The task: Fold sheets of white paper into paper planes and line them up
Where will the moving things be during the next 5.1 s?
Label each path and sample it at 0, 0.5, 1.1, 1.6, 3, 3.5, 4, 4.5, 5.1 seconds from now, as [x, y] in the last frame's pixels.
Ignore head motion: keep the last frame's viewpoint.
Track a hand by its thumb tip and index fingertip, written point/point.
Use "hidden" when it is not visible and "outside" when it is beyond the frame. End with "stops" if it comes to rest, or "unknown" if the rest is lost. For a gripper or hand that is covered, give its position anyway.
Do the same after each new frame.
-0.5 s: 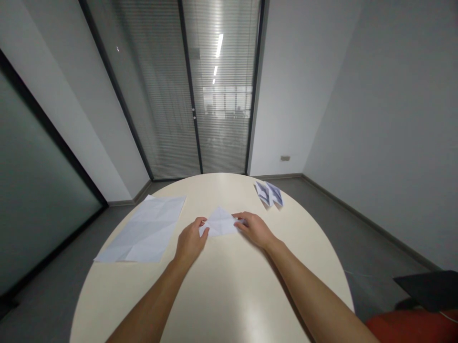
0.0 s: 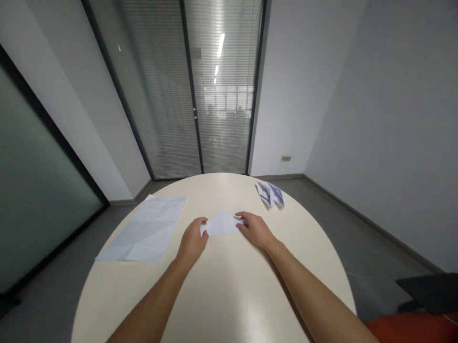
left hand: [203, 231]/[207, 222] [203, 230]/[204, 221] [203, 230]/[203, 229] [204, 231]/[204, 235] [208, 234]/[203, 237] [208, 232]/[204, 235] [201, 232]/[204, 233] [199, 229]/[203, 226] [208, 232]/[207, 222]
right hand: [239, 225]/[235, 216] [239, 225]/[237, 215] [245, 226]/[238, 216] [246, 226]/[237, 218] [242, 228]/[242, 229] [239, 231]/[241, 232] [239, 225]/[239, 228] [244, 220]/[237, 215] [237, 215]/[232, 210]

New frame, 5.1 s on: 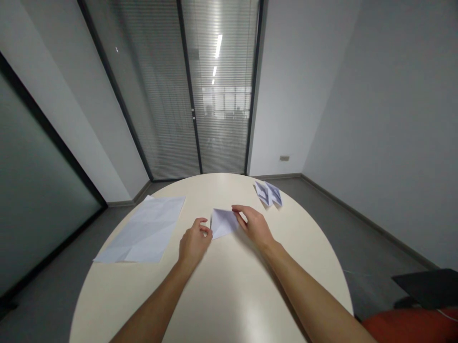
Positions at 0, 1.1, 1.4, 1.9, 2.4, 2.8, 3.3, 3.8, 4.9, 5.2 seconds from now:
folded white paper: [223, 222] [223, 232] [223, 233] [225, 235] [227, 235] [226, 233] [223, 231] stops
left hand: [207, 231]/[206, 222] [220, 238]/[220, 226] [222, 241]/[223, 227] [222, 244]/[227, 236] [222, 244]/[230, 238] [222, 242]/[226, 235] [218, 237]/[223, 232] [220, 244]/[222, 235] stops
right hand: [236, 214]/[231, 210] [227, 241]/[222, 221] [227, 244]/[222, 222] [231, 243]/[226, 222] [235, 229]/[228, 221] [234, 229]/[228, 227] [227, 244]/[224, 232] [229, 250]/[225, 237] [230, 246]/[225, 243] [229, 246]/[225, 242]

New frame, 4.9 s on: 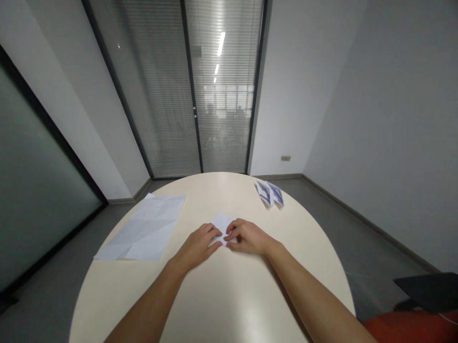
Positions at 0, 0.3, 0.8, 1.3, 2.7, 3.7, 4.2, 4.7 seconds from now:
left hand: [220, 242]/[223, 237] [220, 242]/[222, 239] [220, 237]/[221, 239] [217, 234]/[219, 237] [212, 229]/[215, 226] [212, 235]/[222, 232] [213, 237]/[220, 234] [222, 244]/[224, 234]
right hand: [229, 246]/[225, 243] [229, 246]/[225, 242] [228, 237]/[229, 238] [231, 237]/[228, 236] [234, 226]/[224, 220] [234, 228]/[228, 226] [231, 237]/[232, 239] [233, 234]/[225, 224]

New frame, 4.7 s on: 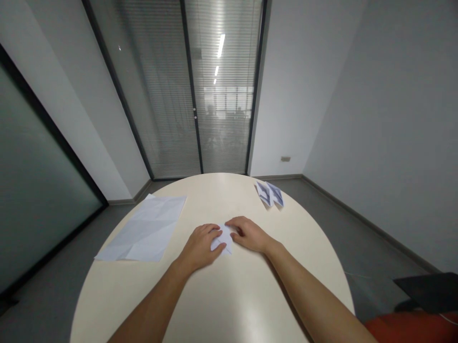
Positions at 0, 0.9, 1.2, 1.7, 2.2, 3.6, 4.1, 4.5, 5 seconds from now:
folded white paper: [224, 237] [219, 234] [221, 228] [224, 227] [221, 221] [226, 235] [226, 233] [226, 231] [224, 228]
left hand: [223, 244]/[224, 234] [218, 243]/[224, 238] [216, 235]/[222, 236] [215, 229]/[219, 229] [210, 223]/[213, 217] [212, 240]/[223, 235] [218, 244]/[222, 237] [219, 239]/[222, 237] [216, 234]/[219, 238]
right hand: [234, 235]/[225, 225] [229, 233]/[225, 234] [231, 234]/[226, 233] [231, 226]/[230, 226] [232, 220]/[229, 219] [238, 228]/[229, 229] [243, 235]/[230, 233] [241, 238]/[231, 237] [237, 236]/[231, 237]

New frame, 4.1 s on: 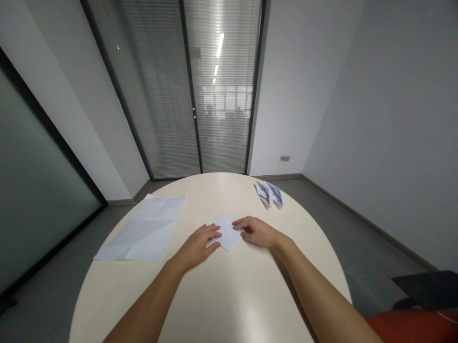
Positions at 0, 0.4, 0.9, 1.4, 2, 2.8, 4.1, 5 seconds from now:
left hand: [218, 244]/[222, 236] [219, 238]/[222, 237] [217, 233]/[220, 237] [213, 229]/[216, 231] [211, 231]/[216, 221] [214, 236]/[224, 229] [217, 240]/[224, 228] [217, 240]/[222, 229]
right hand: [244, 234]/[231, 232] [241, 237]/[231, 236] [238, 235]/[231, 236] [235, 228]/[233, 232] [236, 227]/[227, 219] [233, 234]/[226, 230] [232, 239]/[225, 234] [230, 238]/[225, 234]

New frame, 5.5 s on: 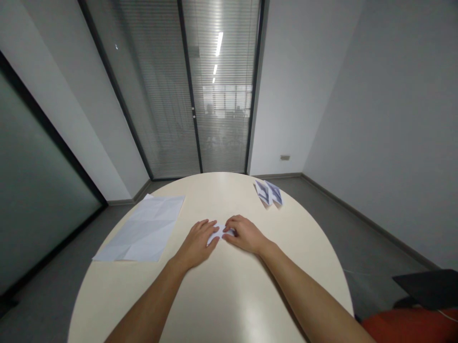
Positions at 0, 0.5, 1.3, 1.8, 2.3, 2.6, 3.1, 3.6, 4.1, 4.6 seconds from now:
left hand: [217, 238]/[220, 229] [215, 237]/[219, 229] [215, 239]/[218, 230] [214, 234]/[216, 231] [213, 232]/[215, 231] [214, 233]/[216, 230] [214, 233]/[216, 219] [211, 231]/[215, 222] [210, 227]/[212, 228] [215, 234]/[216, 227]
right hand: [225, 236]/[224, 233] [227, 234]/[224, 232] [230, 235]/[227, 233] [230, 231]/[228, 230] [231, 229]/[228, 226] [233, 222]/[230, 218] [232, 219]/[230, 218] [228, 225]/[225, 224] [224, 236]/[221, 233] [223, 241]/[219, 234]

